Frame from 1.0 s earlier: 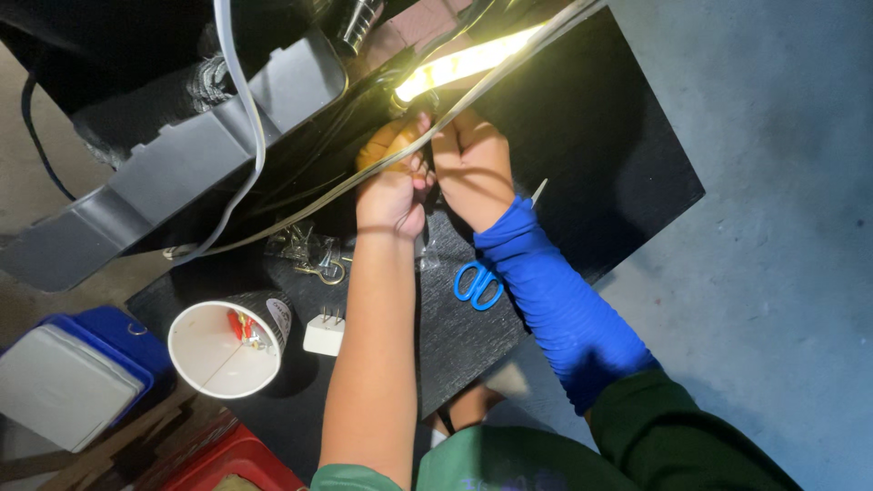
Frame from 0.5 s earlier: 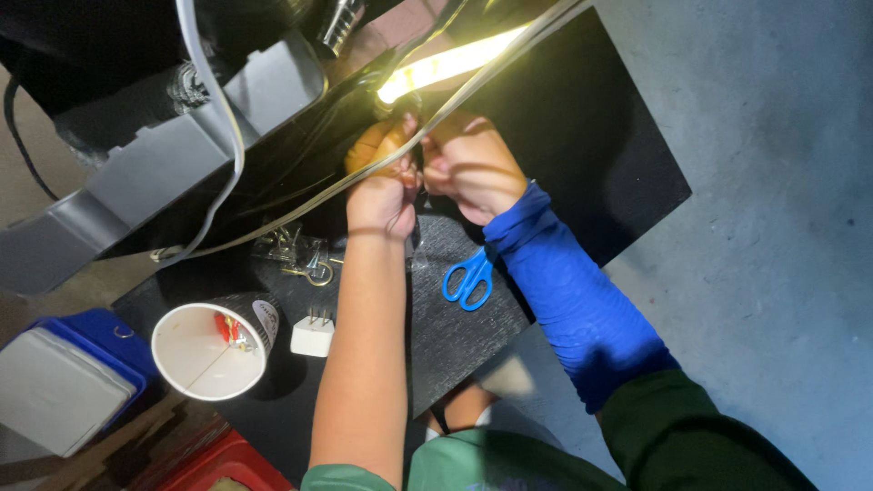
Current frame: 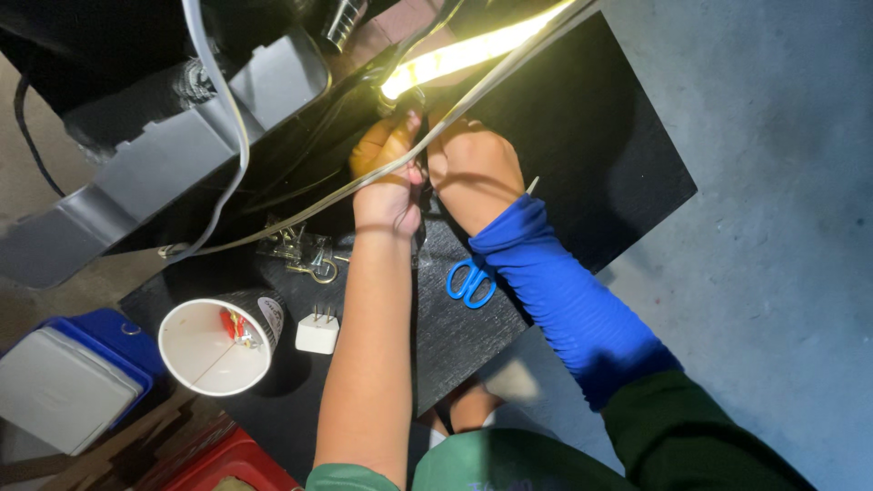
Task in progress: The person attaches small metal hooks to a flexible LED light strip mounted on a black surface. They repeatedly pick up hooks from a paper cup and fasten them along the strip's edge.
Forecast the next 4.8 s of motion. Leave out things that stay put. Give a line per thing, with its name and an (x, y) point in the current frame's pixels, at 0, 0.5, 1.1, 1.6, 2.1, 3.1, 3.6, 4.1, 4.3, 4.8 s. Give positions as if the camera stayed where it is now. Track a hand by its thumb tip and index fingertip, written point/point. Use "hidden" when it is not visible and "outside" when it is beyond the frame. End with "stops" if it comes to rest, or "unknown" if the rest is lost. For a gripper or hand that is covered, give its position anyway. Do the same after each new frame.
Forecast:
left hand: (414, 115)/(416, 114) (413, 116)/(412, 118) (415, 115)/(420, 122) (412, 112)/(414, 125) (417, 115)/(420, 122) (419, 113)/(421, 119) (424, 107)/(426, 120) (425, 106)/(430, 112) (425, 103)/(428, 116) (431, 99)/(438, 104)
right hand: (430, 143)/(436, 139) (435, 126)/(430, 132) (426, 134)/(429, 138) (437, 117)/(422, 139) (429, 129)/(426, 126) (422, 133)/(424, 135) (438, 127)/(445, 117) (450, 104)/(443, 116) (444, 111)/(439, 128) (437, 120)/(435, 126)

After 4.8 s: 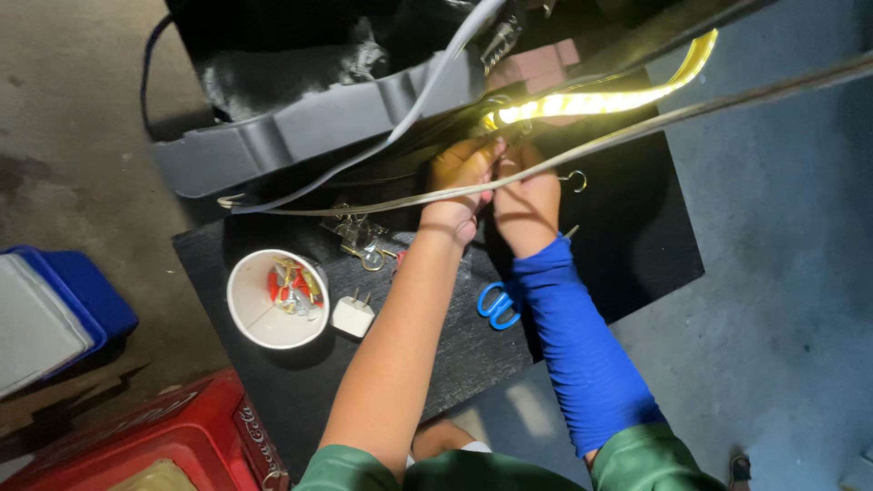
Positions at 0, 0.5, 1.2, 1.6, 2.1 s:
small brass screw hook: hidden (513, 149) (513, 152) (550, 243) (470, 397)
left hand: (501, 140)/(504, 146) (504, 141)/(506, 147) (489, 130)/(495, 144) (506, 182)/(521, 178) (403, 462)/(390, 439)
right hand: (501, 159)/(497, 164) (519, 151)/(517, 159) (527, 154)/(522, 175) (563, 256)/(551, 272) (486, 410)/(486, 414)

